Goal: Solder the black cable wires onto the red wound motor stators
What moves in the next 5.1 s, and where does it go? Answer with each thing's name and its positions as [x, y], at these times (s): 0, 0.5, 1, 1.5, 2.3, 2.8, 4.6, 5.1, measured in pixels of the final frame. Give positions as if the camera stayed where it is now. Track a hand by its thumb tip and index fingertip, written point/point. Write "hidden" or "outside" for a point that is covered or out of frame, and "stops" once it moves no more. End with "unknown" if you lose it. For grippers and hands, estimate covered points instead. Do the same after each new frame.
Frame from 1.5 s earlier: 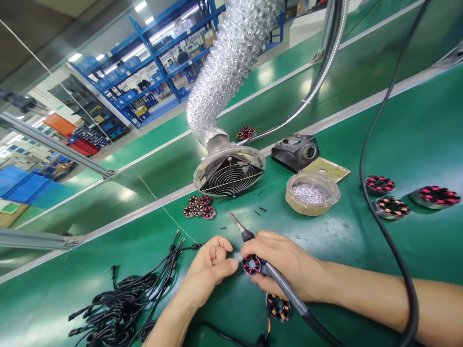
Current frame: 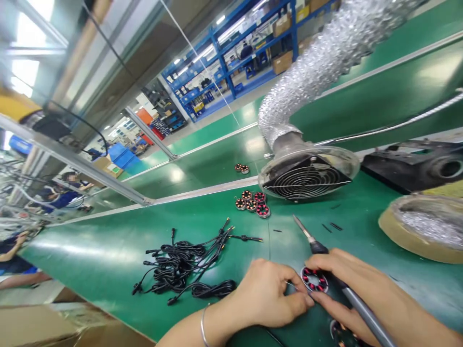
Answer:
grey soldering iron: [349, 294] [343, 284] [351, 284] [362, 292] [362, 294] [367, 292] hidden hidden
red wound stator: [314, 280] [314, 275] [320, 273] [323, 274] [320, 272] [322, 273] hidden hidden
black cable: hidden [215, 247] [155, 248] [204, 246] [139, 239] hidden hidden hidden
bunch of wound stators: [263, 148] [263, 148] [263, 148] [263, 148] [263, 148] [263, 148] [216, 165] [210, 170]
thin solder wire: [235, 120] [219, 193] [158, 191] [223, 179] [213, 165] hidden hidden hidden
left hand: [313, 301]/[311, 305] [222, 254]/[221, 253] [162, 243]/[155, 250] [207, 234]/[203, 238] [123, 210]/[136, 217] [144, 243]/[140, 245] [217, 164]/[213, 160] [216, 170]/[213, 167]
right hand: [319, 281]/[307, 274] [318, 279]/[308, 268] [321, 277]/[311, 263] [332, 277]/[316, 260] [330, 275]/[314, 264] [334, 273]/[318, 264] unknown

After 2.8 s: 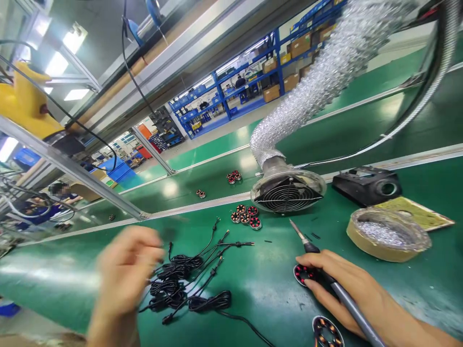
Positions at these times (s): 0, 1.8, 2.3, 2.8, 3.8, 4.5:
grey soldering iron: [334, 285] hidden hidden [324, 264] [346, 295] [326, 288]
red wound stator: [304, 275] hidden hidden [301, 268] [313, 279] [303, 282]
black cable: hidden hidden hidden [252, 281] [282, 292] [282, 275]
bunch of wound stators: [234, 177] [213, 182] [208, 185] [221, 217] stops
thin solder wire: hidden hidden hidden [208, 180] [227, 185] [233, 178]
left hand: [159, 245]/[154, 248] [214, 181]/[210, 177] [213, 186]/[210, 183] [219, 213]/[221, 204] [290, 282]/[287, 300] [284, 269]/[284, 283]

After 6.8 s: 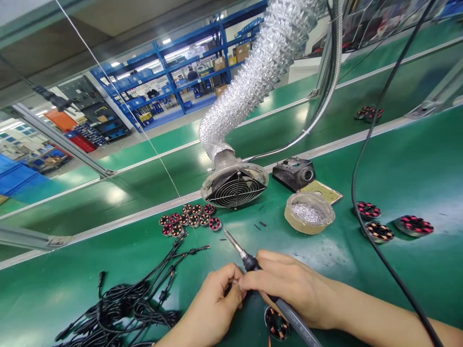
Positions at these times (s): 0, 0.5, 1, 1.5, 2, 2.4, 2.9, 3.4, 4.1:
grey soldering iron: [271, 293] [267, 272] [275, 272] [311, 266] [309, 275] [312, 279] [299, 276] [271, 279] [270, 274]
black cable: [233, 285] [235, 267] [237, 265] [209, 340] stops
left hand: [252, 280]/[240, 298] [237, 262]/[230, 269] [238, 259]/[231, 267] [237, 261]/[234, 268] [237, 262]/[235, 270] [239, 262]/[235, 270] [240, 262]/[236, 271] [243, 262]/[238, 278] [244, 261]/[235, 274]
right hand: [257, 291]/[244, 294] [249, 257]/[238, 260] [257, 258]/[242, 258] [282, 264]/[271, 264] [282, 271]/[266, 272] [286, 272]/[267, 270] [269, 261]/[253, 249] [250, 261]/[240, 272] [254, 262]/[240, 263]

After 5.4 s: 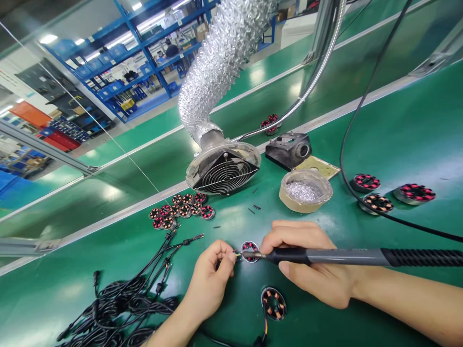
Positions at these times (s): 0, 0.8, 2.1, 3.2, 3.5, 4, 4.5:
grey soldering iron: [311, 255] [291, 259] [268, 265] [316, 282] [316, 283] [343, 282] [393, 256]
black cable: [210, 337] [209, 338] [212, 340] [216, 341] [217, 340] [216, 341] [235, 259]
thin solder wire: [147, 177] [144, 177] [142, 179] [142, 180] [142, 179] [141, 179] [140, 168]
right hand: [284, 257]/[269, 263] [259, 244]/[243, 239] [251, 254]/[234, 257] [288, 278]/[271, 282] [287, 278]/[271, 282] [300, 264]/[280, 263] [359, 229]/[349, 214]

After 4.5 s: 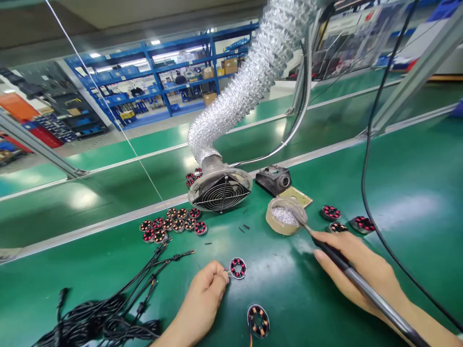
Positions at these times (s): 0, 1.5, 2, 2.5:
grey soldering iron: [347, 270] [251, 279] [256, 288] [246, 293]
red wound stator: [237, 268] [235, 282] [242, 296] hidden
black cable: [226, 274] [228, 300] [163, 341] outside
black cable: [141, 330] [141, 330] [141, 330] outside
thin solder wire: [150, 178] hidden [153, 194] [144, 192]
left hand: [233, 264]/[222, 283] [228, 311]/[240, 283] [117, 344]/[136, 324] outside
right hand: [325, 248]/[318, 235] [236, 266]/[224, 268] [243, 301]/[233, 292] [255, 304]/[231, 309]

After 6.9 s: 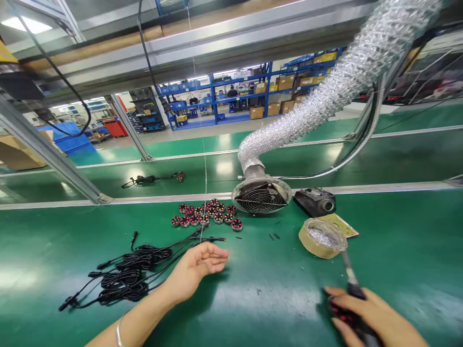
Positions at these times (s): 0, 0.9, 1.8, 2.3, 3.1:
grey soldering iron: [358, 301] [280, 279] [275, 284] [276, 284] [273, 288]
red wound stator: [343, 310] [250, 243] stops
copper wound stator: hidden [260, 268] [260, 279] [263, 274] [260, 279]
thin solder wire: [206, 178] [222, 179] [219, 179] [204, 177] [212, 179]
left hand: [223, 263]/[221, 256] [246, 253]/[254, 262] [253, 275]/[244, 285] [263, 284]/[249, 291] [254, 255]/[243, 274]
right hand: [341, 313]/[332, 302] [271, 279]/[261, 262] [267, 285]/[260, 273] [264, 284]/[262, 266] [260, 290]/[258, 269]

